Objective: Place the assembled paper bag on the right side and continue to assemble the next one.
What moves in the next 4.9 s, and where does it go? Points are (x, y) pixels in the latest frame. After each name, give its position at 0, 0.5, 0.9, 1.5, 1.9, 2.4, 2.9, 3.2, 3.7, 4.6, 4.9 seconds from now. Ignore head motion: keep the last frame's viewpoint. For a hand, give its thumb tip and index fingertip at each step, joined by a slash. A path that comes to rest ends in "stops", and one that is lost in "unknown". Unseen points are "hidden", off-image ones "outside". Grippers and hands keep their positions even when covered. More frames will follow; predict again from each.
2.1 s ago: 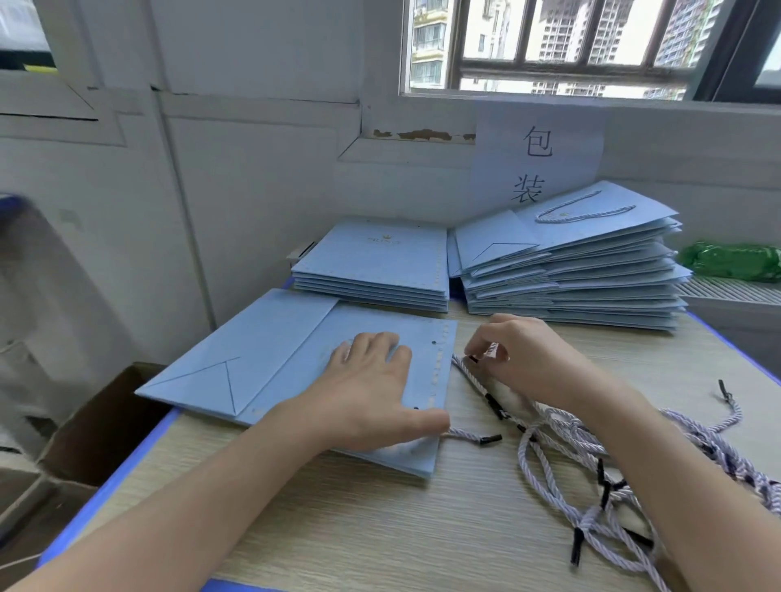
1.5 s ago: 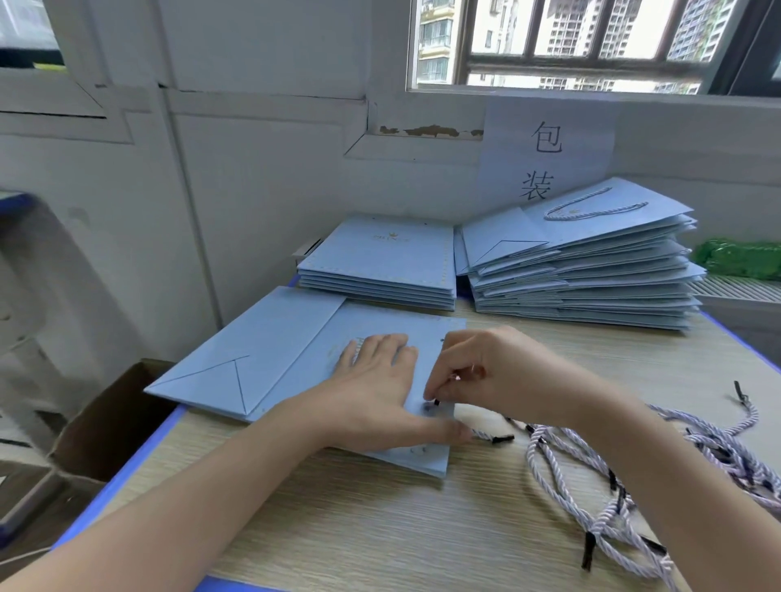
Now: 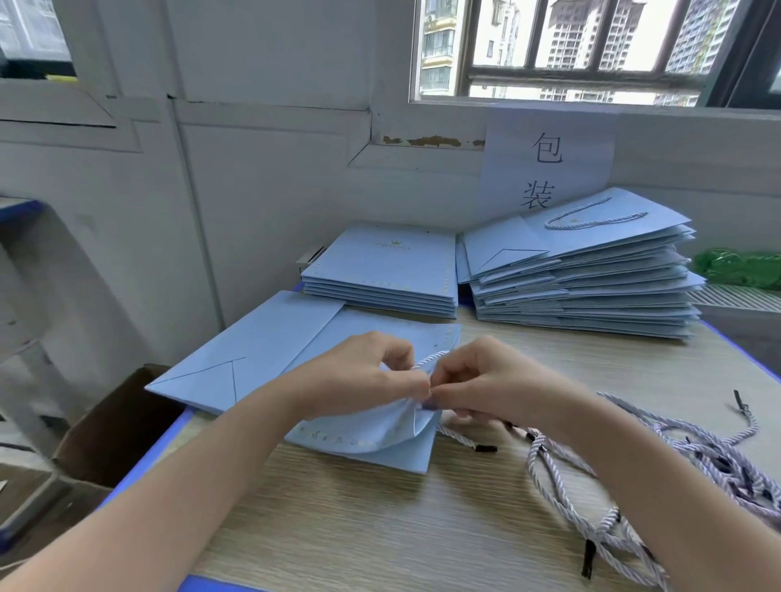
light blue paper bag: (311, 376) (310, 377) (308, 379) (313, 398) (311, 401) (308, 388) (310, 384) (309, 379) (304, 378) (538, 231) (447, 236)
twisted rope handle with black tips: (431, 363) (443, 379) (450, 369) (433, 369) (427, 370) (415, 435) (431, 361) (416, 372) (438, 340) (296, 77) (210, 131)
left hand: (432, 390)/(411, 390) (407, 362)/(420, 339) (446, 377)/(422, 346) (470, 442)/(438, 380) (455, 415)/(438, 372) (425, 363)/(422, 381) (448, 382)/(432, 354) (435, 383)/(411, 371) (444, 334)/(429, 340) (232, 102)/(214, 116) (160, 139)/(142, 152)
right hand: (417, 401)/(433, 411) (467, 360)/(487, 395) (456, 386)/(470, 379) (444, 373)/(442, 368) (438, 373)/(428, 371) (452, 351)/(450, 359) (507, 338)/(525, 354) (448, 390)/(475, 389) (444, 358)/(452, 378) outside/(766, 32) (761, 88)/outside

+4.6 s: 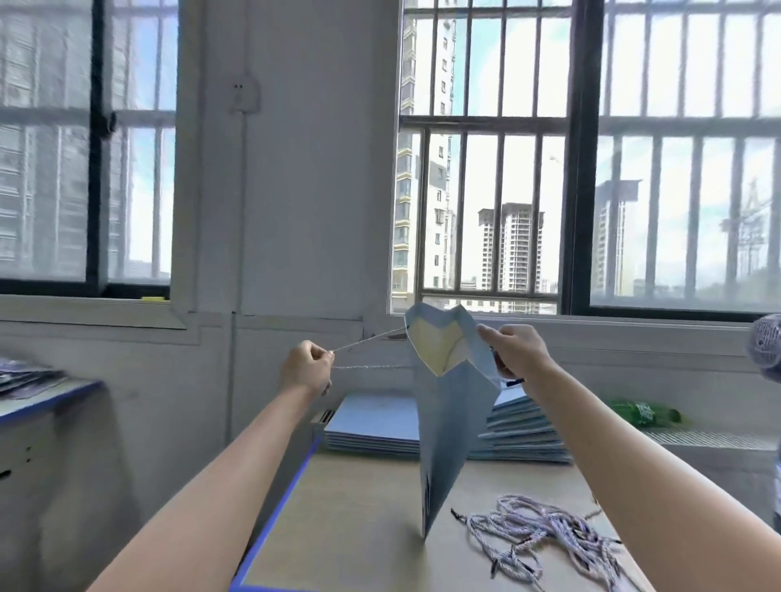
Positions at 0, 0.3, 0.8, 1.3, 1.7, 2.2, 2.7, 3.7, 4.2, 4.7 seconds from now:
light blue paper bag: (448, 403) (416, 405) (431, 428) (437, 429) (421, 444) (410, 445) (407, 578) (403, 555) (397, 462) (457, 394)
twisted rope handle with black tips: (360, 352) (323, 368) (344, 389) (362, 405) (388, 407) (404, 411) (395, 520) (395, 520) (398, 443) (484, 386)
left hand: (327, 353)/(324, 362) (291, 366)/(290, 375) (310, 397)/(311, 403) (334, 428)/(342, 437) (386, 374)/(383, 384) (399, 365)/(409, 364) (377, 479)/(384, 482) (401, 489)/(384, 464) (401, 403)/(396, 384) (416, 432)/(410, 422)
right hand: (478, 327)/(492, 350) (512, 351)/(522, 372) (494, 398)/(509, 425) (500, 410)/(511, 431) (472, 367)/(471, 385) (455, 346)/(460, 369) (449, 468)/(448, 460) (409, 478)/(404, 461) (439, 402)/(427, 385) (431, 449)/(429, 422)

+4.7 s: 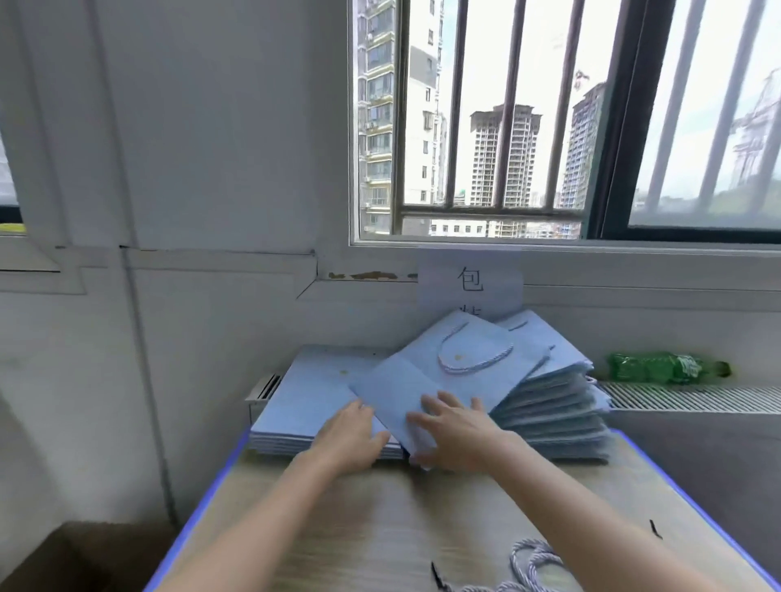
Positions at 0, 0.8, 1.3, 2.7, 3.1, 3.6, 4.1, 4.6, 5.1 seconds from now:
light blue paper bag: (449, 376) (488, 359) (475, 361) (476, 393) stops
light blue paper bag: (325, 391) (328, 401) (299, 441) (287, 560) (272, 564) (264, 578) (264, 575) (265, 570) (267, 567)
twisted rope handle with black tips: hidden hidden hidden (452, 571) (448, 577) outside (418, 584) (401, 571) (401, 567)
left hand: (387, 427)/(379, 405) (396, 424)/(370, 399) (374, 478)/(366, 420) (393, 547)/(369, 527) outside/(353, 547) outside/(359, 559) (379, 591)/(356, 582) (367, 586)/(362, 570) outside/(339, 589)
right hand: (409, 457)/(407, 409) (446, 394)/(439, 374) (425, 407)/(426, 387) (410, 539)/(398, 549) (402, 541)/(390, 557) (369, 575)/(354, 585) (396, 526)/(373, 539) (347, 588)/outside (367, 570)/(373, 591)

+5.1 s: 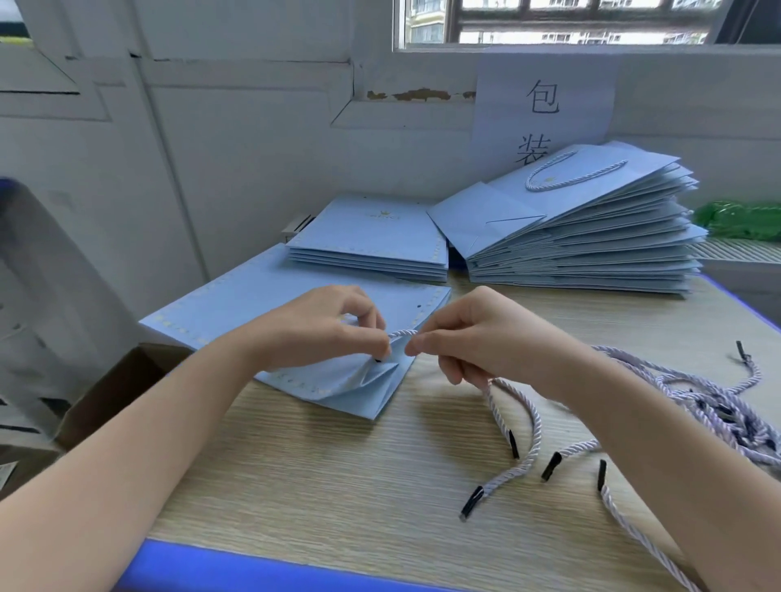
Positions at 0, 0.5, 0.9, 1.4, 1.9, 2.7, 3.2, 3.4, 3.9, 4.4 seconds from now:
light blue paper bag: (303, 322) (299, 322) (299, 320) (299, 320) (286, 328) (298, 355) (299, 365) (296, 365) (297, 345) (295, 340)
twisted rope handle with black tips: (445, 348) (415, 341) (418, 348) (400, 332) (435, 339) (437, 351) (411, 334) (410, 338) (381, 390) (401, 355)
left hand: (398, 355)/(379, 358) (404, 345)/(390, 358) (410, 356)/(390, 332) (391, 326)/(392, 299) (416, 348)/(391, 308) (439, 380)/(420, 328) (443, 386)/(418, 343) (438, 377)/(418, 347) (405, 312)/(352, 337) (416, 319)/(394, 331)
right hand: (408, 346)/(414, 367) (386, 356)/(393, 377) (468, 326)/(475, 341) (426, 347)/(445, 343) (501, 308)/(492, 314) (491, 313)/(490, 322) (425, 335)/(426, 337) (420, 339)/(423, 340) (448, 306)/(428, 304) (453, 326)/(467, 337)

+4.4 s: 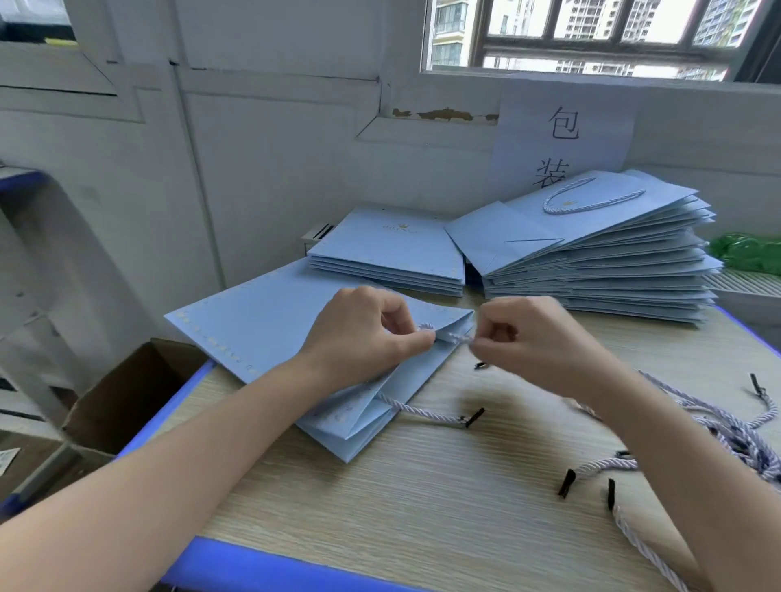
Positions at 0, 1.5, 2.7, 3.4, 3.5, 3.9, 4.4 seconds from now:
light blue paper bag: (317, 345) (366, 285) (310, 349) (311, 349) (312, 350) (311, 349) (306, 343)
twisted rope handle with black tips: (427, 366) (552, 420) (462, 432) stops
twisted rope handle with black tips: hidden hidden (489, 328) (460, 345) (459, 348) (424, 377) (433, 343)
left hand: (435, 332)/(413, 342) (453, 315)/(456, 303) (456, 388)/(446, 333) (466, 413)/(434, 333) (463, 409)/(433, 331) (456, 404)/(440, 338) (426, 357)/(398, 367)
right hand: (470, 342)/(486, 353) (506, 261)/(510, 287) (485, 333)/(469, 314) (430, 351)/(428, 353) (427, 357)/(423, 359) (417, 367)/(392, 376) (443, 332)/(433, 346)

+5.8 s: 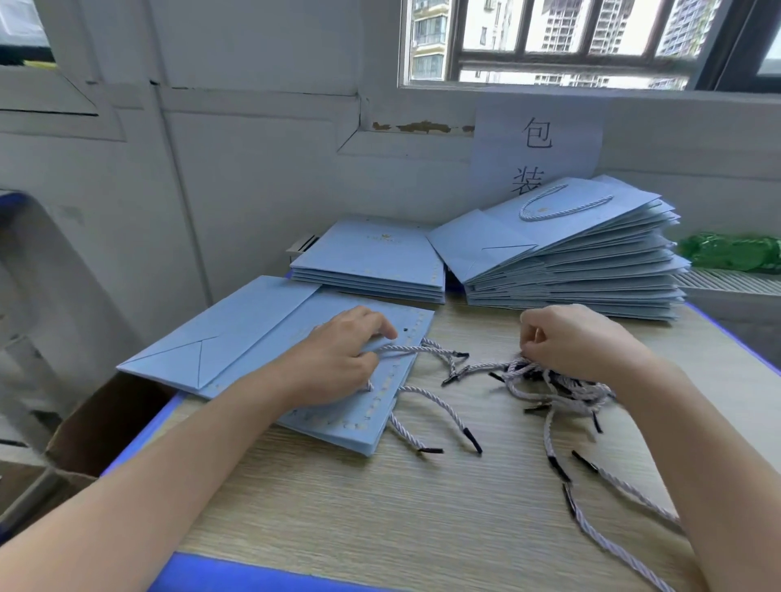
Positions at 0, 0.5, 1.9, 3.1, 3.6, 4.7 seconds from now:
light blue paper bag: (287, 354) (289, 364) (288, 374) (295, 358) (287, 350) (376, 279)
twisted rope handle with black tips: (409, 437) (409, 437) (409, 437) (409, 437) (386, 452) outside
twisted rope handle with black tips: (417, 350) (423, 356) (410, 394) (413, 345) (404, 362) (229, 107)
bunch of twisted rope handles: (558, 385) (581, 364) stops
left hand: (370, 345)/(399, 332) (417, 366)/(412, 340) (411, 352)/(388, 366) (408, 355)/(384, 358) (408, 353)/(395, 359) (142, 87)/(116, 99)
right hand: (523, 343)/(523, 351) (453, 355)/(448, 353) (450, 341)/(403, 340) (453, 332)/(476, 357) (417, 362)/(426, 370) (648, 22)/(641, 69)

